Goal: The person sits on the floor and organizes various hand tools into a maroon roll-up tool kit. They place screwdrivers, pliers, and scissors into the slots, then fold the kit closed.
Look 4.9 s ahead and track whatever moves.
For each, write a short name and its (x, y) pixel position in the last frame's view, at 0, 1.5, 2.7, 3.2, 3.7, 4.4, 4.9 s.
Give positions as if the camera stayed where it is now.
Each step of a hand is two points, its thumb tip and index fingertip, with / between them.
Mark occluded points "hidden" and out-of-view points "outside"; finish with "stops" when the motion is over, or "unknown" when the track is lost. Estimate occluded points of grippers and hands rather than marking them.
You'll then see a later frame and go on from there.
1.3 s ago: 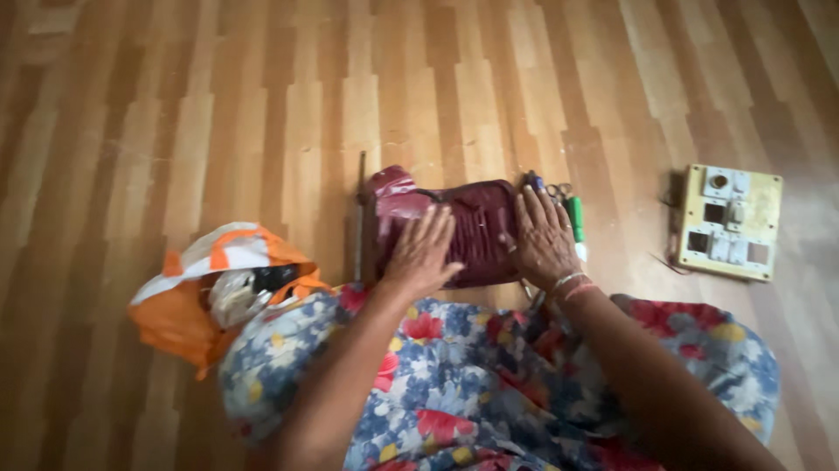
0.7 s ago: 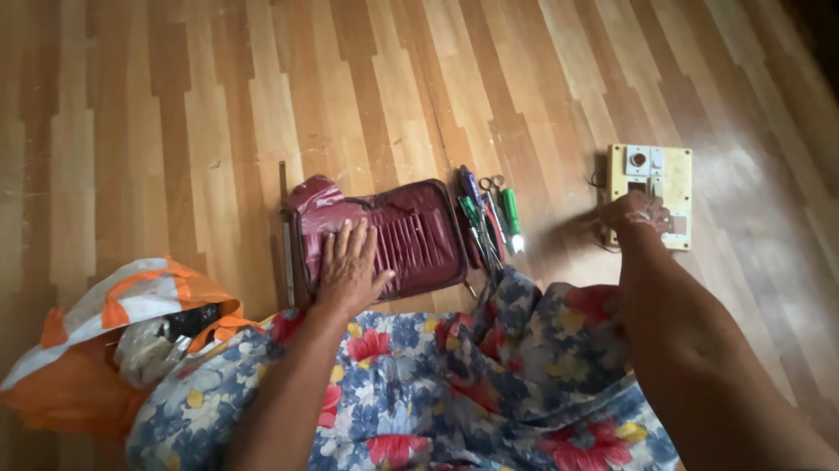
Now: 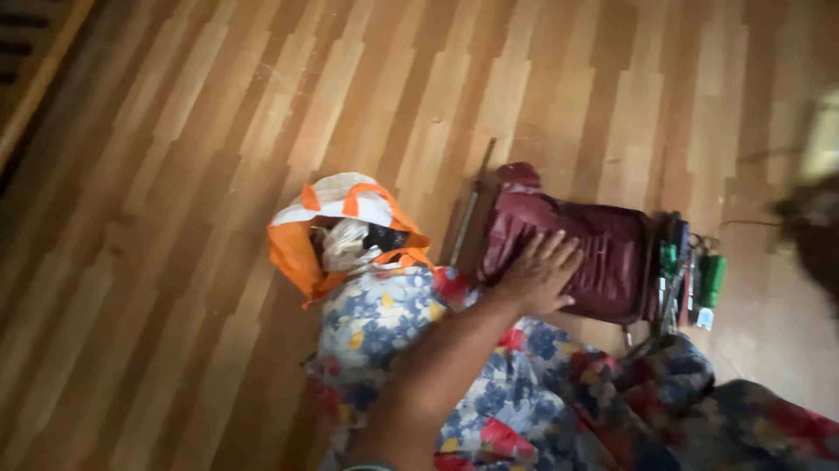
cream electrical switchboard: (823, 141) (328, 254) stops
bright green screwdriver: (702, 291) (702, 291) (643, 203) (651, 202) (642, 227) stops
left hand: (568, 303)/(576, 252) (574, 317)/(585, 269) (577, 321)/(595, 280) (578, 323)/(597, 278) (578, 324)/(582, 263) stops
right hand: (754, 245)/(773, 222) (733, 272)/(748, 270) (631, 207)/(653, 170) (636, 207)/(664, 182) (624, 229)/(646, 194) (629, 228)/(647, 190) (700, 257)/(705, 255)

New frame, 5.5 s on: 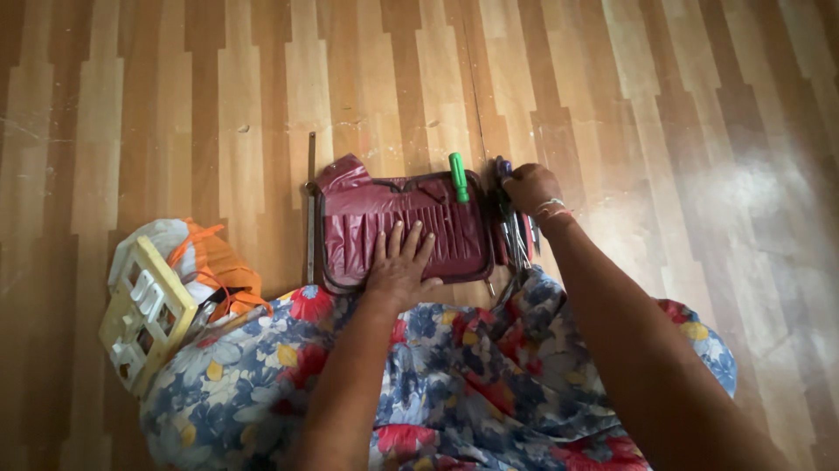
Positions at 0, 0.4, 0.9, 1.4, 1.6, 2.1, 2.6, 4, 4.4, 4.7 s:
blue screwdriver: (506, 174) (570, 99) (454, 99) (445, 106) (443, 108) (432, 127) (449, 152) (451, 186) stops
small translucent green screwdriver: (503, 202) (503, 202) (503, 202) (503, 202) (503, 202) (503, 202) (503, 202) (513, 190) (502, 128) (447, 137)
right hand: (507, 179)/(514, 178) (579, 85)/(587, 78) (454, 93)/(463, 68) (446, 112)/(450, 77) (445, 113)/(446, 86) (430, 116)/(424, 89) (446, 148)/(447, 124) (508, 183)/(515, 177) (504, 135)/(502, 106) (445, 143)/(445, 127)

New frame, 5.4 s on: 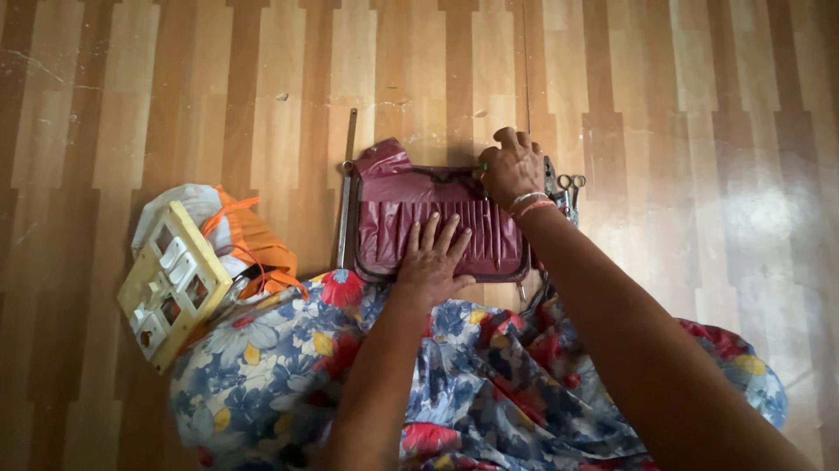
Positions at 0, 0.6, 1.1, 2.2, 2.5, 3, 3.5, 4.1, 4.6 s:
dark screwdriver with yellow shaft: hidden hidden (543, 213) (486, 143) (480, 159) (481, 156) (484, 155) (476, 162) (477, 169)
right hand: (478, 171)/(482, 164) (583, 205)/(581, 204) (530, 214)/(544, 201) (480, 126)/(492, 104) (470, 148)/(487, 120) (473, 153)/(488, 124) (481, 150)/(491, 121) (467, 145)/(479, 125) (473, 164)/(477, 136)

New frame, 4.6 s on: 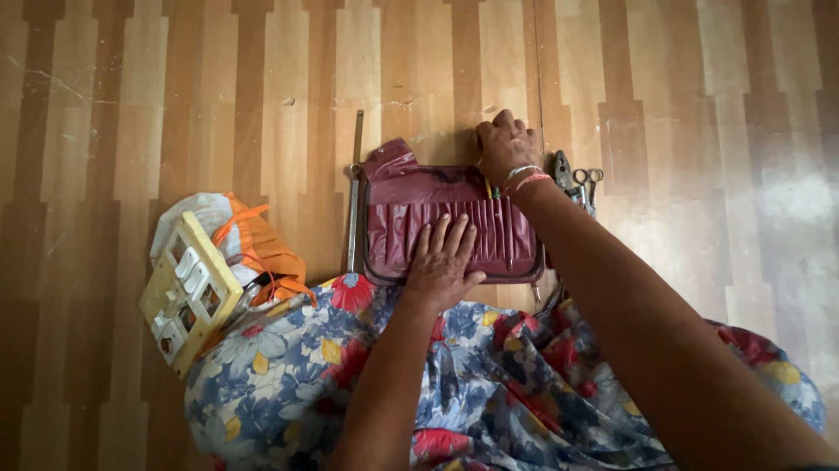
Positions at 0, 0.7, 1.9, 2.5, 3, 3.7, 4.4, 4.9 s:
dark screwdriver with yellow shaft: (486, 170) (491, 161) (482, 160) (478, 179) (473, 188) stops
clear tester screwdriver: hidden hidden hidden hidden hidden hidden (441, 198) (456, 160)
left hand: (482, 276)/(471, 225) (481, 278)/(470, 226) (480, 278)/(468, 226) (481, 277)/(469, 226) (476, 282)/(463, 227) (463, 285)/(462, 232) (451, 198)/(448, 199) (461, 163)/(446, 125)
right hand: (482, 165)/(485, 136) (486, 168)/(498, 140) (476, 162)/(474, 112) (472, 185)/(468, 167) (548, 200)/(555, 194) (551, 280)/(556, 277) (490, 255)/(505, 227) (486, 268)/(512, 217)

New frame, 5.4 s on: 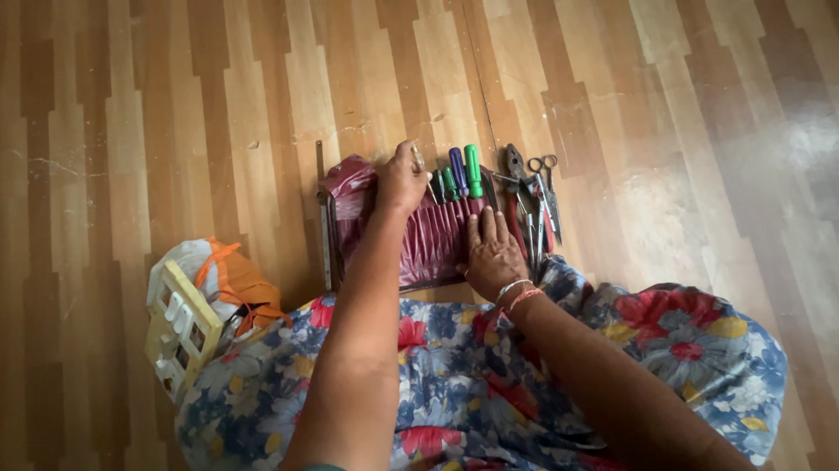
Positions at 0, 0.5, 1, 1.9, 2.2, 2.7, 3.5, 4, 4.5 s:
left hand: (427, 174)/(413, 142) (426, 174)/(414, 141) (431, 172)/(422, 138) (435, 168)/(427, 144) (431, 176)/(423, 150) (428, 168)/(426, 156) (433, 195)/(415, 155) (444, 299)/(427, 245) (442, 288)/(428, 241)
right hand: (458, 267)/(475, 213) (457, 266)/(476, 212) (458, 266)/(474, 212) (460, 263)/(475, 210) (462, 264)/(476, 211) (460, 265)/(477, 211) (465, 264)/(478, 212) (511, 214)/(526, 209) (535, 201)/(535, 195)

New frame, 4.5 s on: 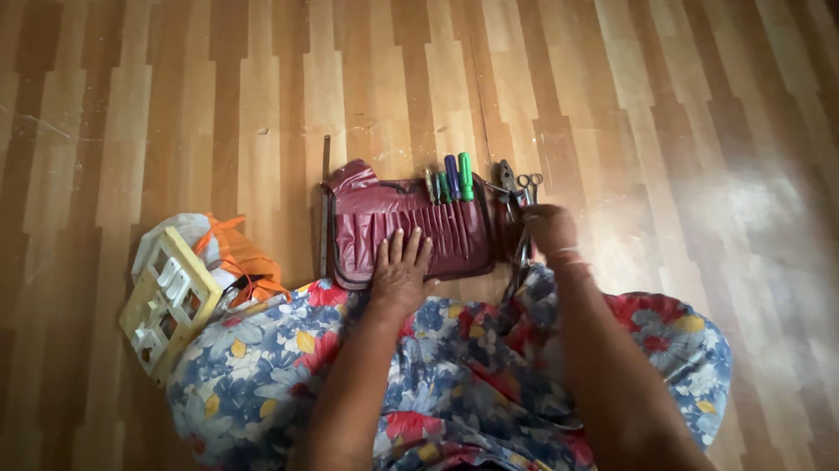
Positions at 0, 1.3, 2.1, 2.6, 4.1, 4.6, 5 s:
thin steel socket rod: (528, 222) (432, 181) (429, 188) (429, 196) (429, 196) hidden hidden
flat steel blade: hidden hidden hidden hidden (467, 149) (416, 159) (418, 163)
right hand: (526, 212)/(525, 208) (424, 152)/(429, 145) (422, 178)/(424, 172) (511, 185)/(507, 176) (477, 174)/(467, 161) (414, 163)/(416, 152) (416, 168)/(422, 156)

